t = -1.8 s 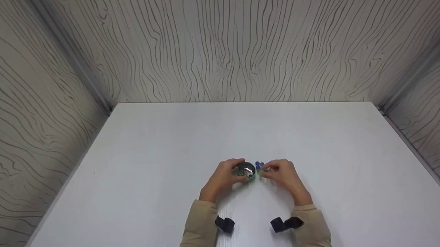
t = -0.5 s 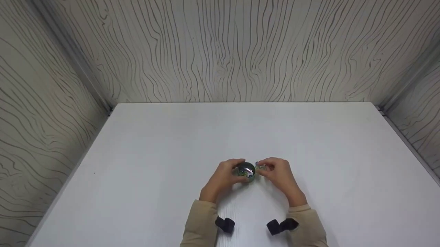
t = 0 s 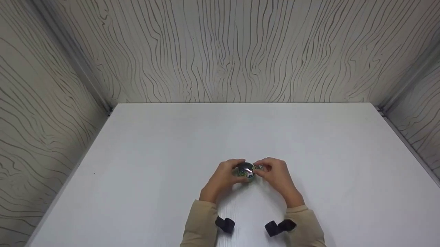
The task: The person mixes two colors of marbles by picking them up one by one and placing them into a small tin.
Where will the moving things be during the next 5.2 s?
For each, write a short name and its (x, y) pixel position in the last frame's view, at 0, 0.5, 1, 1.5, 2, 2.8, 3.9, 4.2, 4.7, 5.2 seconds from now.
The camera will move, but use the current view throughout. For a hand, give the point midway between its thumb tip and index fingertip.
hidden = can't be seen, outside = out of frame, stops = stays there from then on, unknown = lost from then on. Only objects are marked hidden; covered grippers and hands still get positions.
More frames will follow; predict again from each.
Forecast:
right hand: (258, 175) (258, 175) (257, 175) (258, 174) (263, 172) (268, 165) (276, 174) (276, 175) stops

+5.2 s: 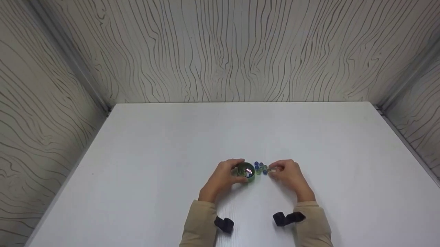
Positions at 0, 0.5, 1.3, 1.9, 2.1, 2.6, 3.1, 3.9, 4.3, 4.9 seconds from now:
pale green glass marble: (269, 172) (269, 171) (269, 171) (270, 171) (270, 170) (269, 168) (268, 167) (265, 166) (263, 165) (261, 165)
right hand: (275, 177) (276, 178) (275, 178) (276, 176) (276, 176) (276, 174) (275, 173) (271, 171) (269, 171) (267, 171)

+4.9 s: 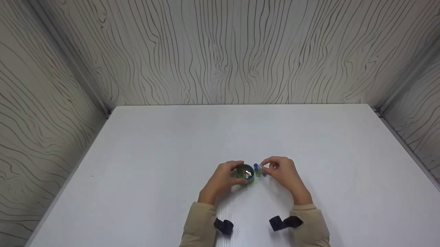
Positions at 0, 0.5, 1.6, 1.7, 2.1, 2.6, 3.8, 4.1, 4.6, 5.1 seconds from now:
pale green glass marble: (261, 167) (258, 167) (252, 171) hidden hidden hidden hidden hidden hidden hidden
right hand: (267, 173) (263, 174) (257, 178) (257, 178) (262, 175) (268, 171) stops

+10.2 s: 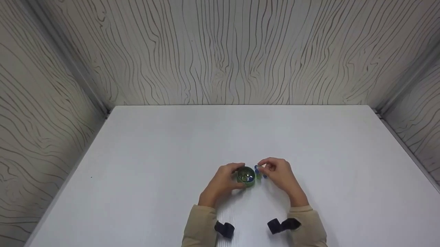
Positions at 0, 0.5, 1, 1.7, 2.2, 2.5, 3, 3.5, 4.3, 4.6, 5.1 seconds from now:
green glass marble: (258, 167) (255, 168) (253, 169) (251, 170) (250, 171) (250, 172) hidden hidden hidden hidden hidden
right hand: (263, 173) (261, 174) (259, 175) (257, 176) (256, 177) (255, 178) (256, 178) (258, 177) (262, 176) (264, 175) (267, 176)

